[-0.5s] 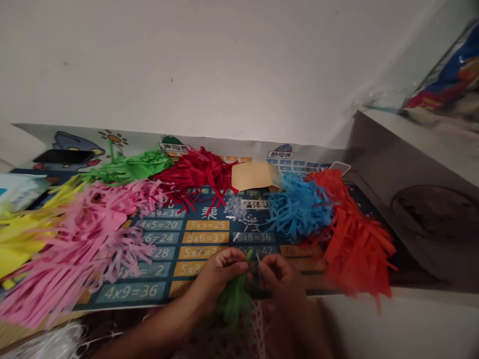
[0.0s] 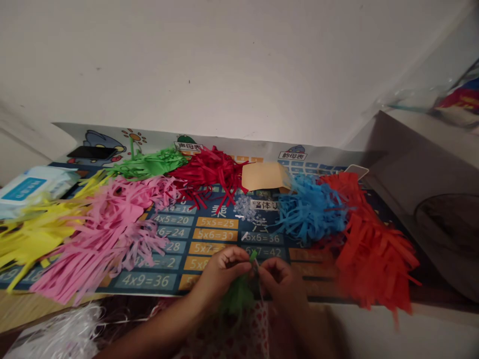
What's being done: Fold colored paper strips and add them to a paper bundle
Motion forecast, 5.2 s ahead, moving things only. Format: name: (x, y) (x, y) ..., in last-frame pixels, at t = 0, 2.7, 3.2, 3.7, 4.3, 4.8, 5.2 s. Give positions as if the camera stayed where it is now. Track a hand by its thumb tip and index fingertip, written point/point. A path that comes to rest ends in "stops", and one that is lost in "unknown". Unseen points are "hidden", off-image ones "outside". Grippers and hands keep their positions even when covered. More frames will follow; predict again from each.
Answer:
orange fringed paper sheet: hidden (363, 228) (380, 228) (373, 210) (264, 207) (233, 199) (209, 177)
white string: (262, 299) (306, 285) stops
right hand: (258, 267)/(262, 275) (360, 215)/(365, 210) (420, 199)/(419, 196) (391, 156)/(379, 157) (278, 184)/(269, 180) (228, 213)/(232, 195) (376, 212)/(365, 202)

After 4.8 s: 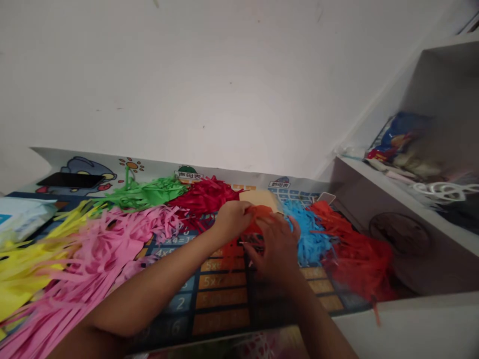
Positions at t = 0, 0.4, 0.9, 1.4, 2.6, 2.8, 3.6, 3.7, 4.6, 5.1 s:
orange fringed paper sheet: (251, 224) (228, 206) (215, 227) (213, 272) (218, 294) (218, 288) (219, 281) (218, 281) (223, 274) (219, 276)
left hand: (253, 209)/(254, 214) (217, 189)/(219, 187) (199, 237)/(215, 221) (181, 313)/(209, 296) (198, 311)/(204, 309) (197, 296)/(202, 297) (201, 273)/(199, 279) (201, 272)/(199, 279) (208, 283)/(208, 284) (198, 277)/(204, 279)
right hand: (249, 237)/(252, 221) (351, 228)/(343, 222) (172, 260)/(185, 235) (256, 249)/(243, 241) (236, 309)/(232, 310) (239, 294)/(236, 296) (233, 270)/(236, 279) (233, 270)/(235, 280) (237, 276)/(229, 275) (236, 280)/(234, 281)

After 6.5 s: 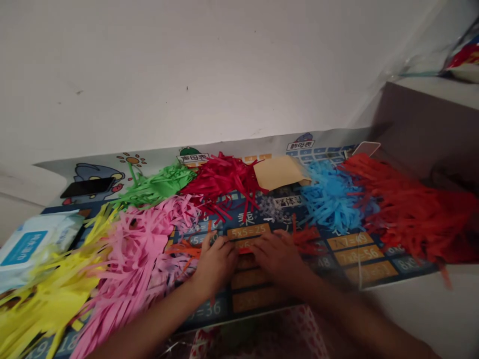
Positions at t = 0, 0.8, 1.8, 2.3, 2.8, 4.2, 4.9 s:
orange fringed paper sheet: (245, 249) (250, 252) (250, 251) (250, 251) (254, 249) (228, 280) (234, 264)
left hand: (235, 254)/(239, 257) (232, 251)/(230, 258) (236, 251)/(239, 251) (235, 248)/(234, 252) (247, 247)/(249, 253) (220, 251)/(223, 256) (253, 223)/(258, 223)
right hand: (257, 250)/(254, 250) (266, 244)/(271, 249) (263, 249)/(266, 251) (266, 246)/(270, 248) (260, 246)/(262, 250) (275, 227)/(271, 229) (263, 225)/(263, 225)

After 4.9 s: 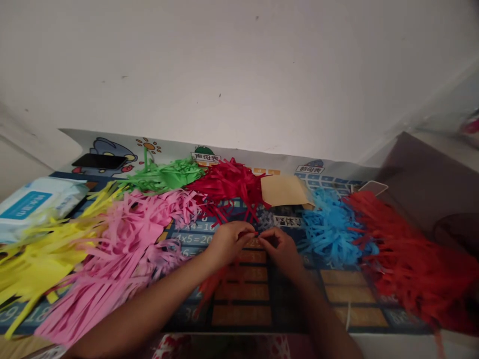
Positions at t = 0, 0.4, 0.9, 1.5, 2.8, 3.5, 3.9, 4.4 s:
orange fringed paper sheet: (225, 271) (230, 271) (233, 271) (232, 275) (232, 274) (237, 274) (246, 291) (242, 333)
left hand: (253, 234)/(257, 235) (254, 234)/(256, 239) (255, 236)/(257, 239) (253, 239)/(256, 242) (252, 241)/(256, 239) (259, 251)/(260, 244) (257, 282)/(260, 281) (255, 352)/outside
right hand: (261, 239)/(261, 239) (262, 239)/(261, 239) (261, 240)/(260, 240) (259, 241)/(257, 240) (259, 241)/(257, 237) (264, 248)/(262, 241) (264, 283)/(258, 273) (352, 285)/(355, 296)

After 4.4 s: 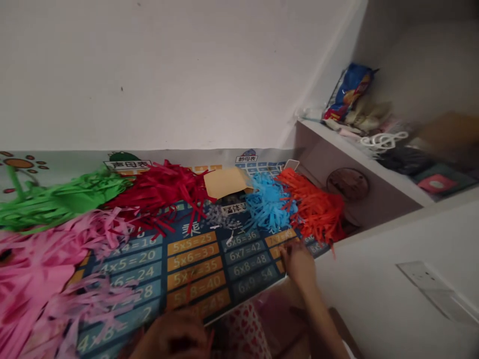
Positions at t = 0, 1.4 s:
orange fringed paper sheet: (196, 334) (182, 333)
white string: (287, 271) (226, 281)
left hand: (209, 343)/(207, 355) (201, 295)/(203, 295)
right hand: (284, 244)/(288, 251) (237, 248)/(240, 238)

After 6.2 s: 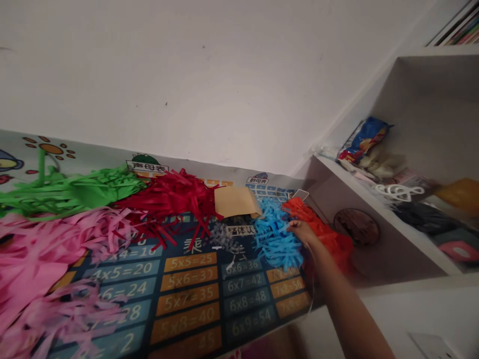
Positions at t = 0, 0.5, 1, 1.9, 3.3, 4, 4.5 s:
blue fringed paper sheet: (278, 234) (288, 229) (307, 193) (141, 278) (89, 341) (187, 325) (191, 328)
right hand: (285, 222)/(285, 223) (296, 204)/(298, 209) (308, 170)/(306, 174) unknown

